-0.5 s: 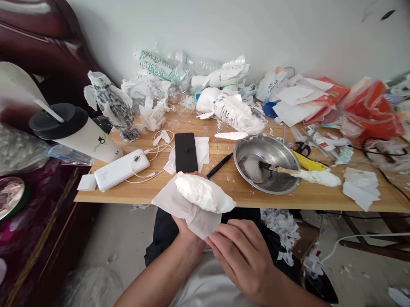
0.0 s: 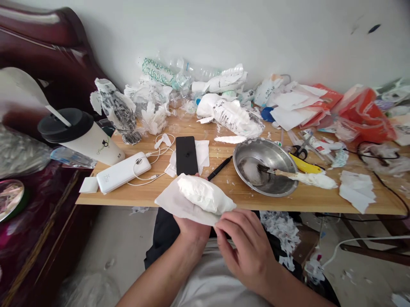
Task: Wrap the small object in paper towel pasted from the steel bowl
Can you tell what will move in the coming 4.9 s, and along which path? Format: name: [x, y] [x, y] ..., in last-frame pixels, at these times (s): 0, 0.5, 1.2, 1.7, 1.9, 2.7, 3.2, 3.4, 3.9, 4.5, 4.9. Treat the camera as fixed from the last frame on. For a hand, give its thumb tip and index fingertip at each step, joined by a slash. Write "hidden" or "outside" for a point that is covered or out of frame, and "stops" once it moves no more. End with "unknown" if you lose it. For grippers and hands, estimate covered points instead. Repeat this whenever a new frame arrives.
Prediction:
small paper-covered bottle with green cap: [204, 194] [208, 194] [214, 249] [223, 267] [221, 248] [221, 250] [215, 259] [208, 255] [208, 247] [223, 263] [220, 251]
white paper towel sheet: [190, 207] [206, 196] [214, 251] [225, 271] [221, 248] [221, 250] [212, 259] [204, 256] [208, 247] [223, 263] [220, 251]
left hand: [177, 188]/[192, 177] [175, 189]/[192, 178] [198, 244]/[196, 231] [201, 246]/[198, 247] [201, 238]/[198, 240] [203, 244]/[200, 247] [208, 233]/[204, 227] [185, 225]/[183, 215] [206, 240]/[210, 224] [218, 222]/[229, 227] [202, 218]/[213, 215]
right hand: [221, 230]/[216, 227] [234, 200]/[233, 200] [240, 233]/[236, 235] [257, 250]/[249, 247] [257, 245]/[243, 224] [244, 239]/[236, 230] [203, 267]/[208, 228] [206, 249]/[208, 236] [212, 251]/[211, 234] [218, 264]/[212, 243] [260, 270]/[249, 221]

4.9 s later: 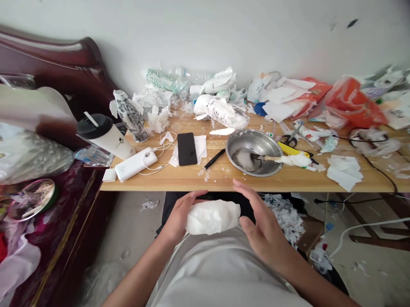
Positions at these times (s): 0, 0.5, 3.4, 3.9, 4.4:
small paper-covered bottle with green cap: [213, 217] [217, 207] [152, 186] [156, 177] [195, 176]
white paper towel sheet: [213, 217] [217, 207] hidden hidden hidden
left hand: [197, 191]/[208, 192] [207, 212]/[198, 179] [143, 179]/[141, 170] [140, 169]/[142, 159] [177, 162]/[185, 157]
right hand: [236, 217]/[231, 189] [240, 206]/[232, 194] unknown

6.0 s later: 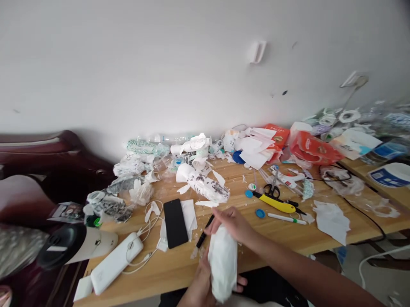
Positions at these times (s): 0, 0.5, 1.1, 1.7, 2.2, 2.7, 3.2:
small paper-covered bottle with green cap: [223, 262] [212, 267] [205, 295] [192, 288] outside outside [196, 282]
left hand: [200, 259]/[231, 256] [197, 280]/[211, 268] outside/[192, 277] [179, 278]/[188, 267] outside/[207, 300] outside/[202, 253] [198, 304]/[187, 258]
right hand: [213, 207]/[212, 234] [231, 251]/[210, 235] [220, 255]/[214, 254] [224, 252]/[212, 237] outside/[174, 290] [198, 299]/[186, 269] [212, 279]/[209, 235]

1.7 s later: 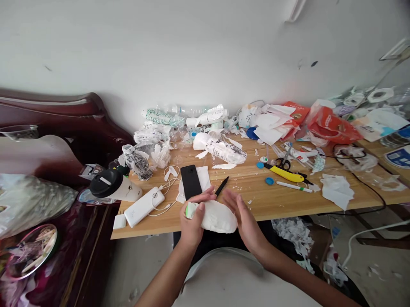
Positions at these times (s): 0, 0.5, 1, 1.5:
small paper-covered bottle with green cap: [213, 216] [215, 228] [217, 237] [216, 212]
left hand: [205, 203]/[211, 199] [222, 226]/[227, 219] [233, 250]/[220, 196] [217, 227]/[207, 199]
right hand: [239, 195]/[226, 190] [204, 242]/[203, 206] [218, 221]/[207, 204] [232, 205]/[227, 182]

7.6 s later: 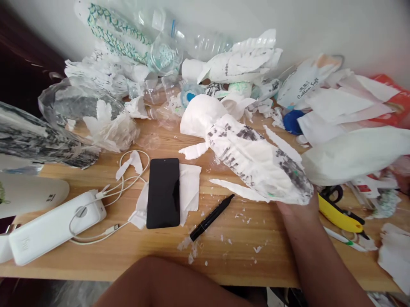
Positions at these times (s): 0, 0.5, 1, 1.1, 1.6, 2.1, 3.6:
small paper-covered bottle with green cap: hidden outside outside outside [281, 297] outside outside

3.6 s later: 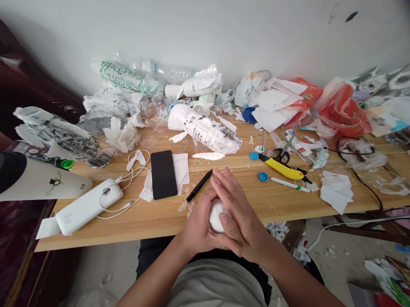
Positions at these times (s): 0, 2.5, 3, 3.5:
small paper-covered bottle with green cap: [218, 216] [218, 225] [212, 228] hidden
left hand: [241, 262]/[226, 190] [205, 226]/[221, 205] [199, 230]/[216, 203] [157, 179]/[156, 167]

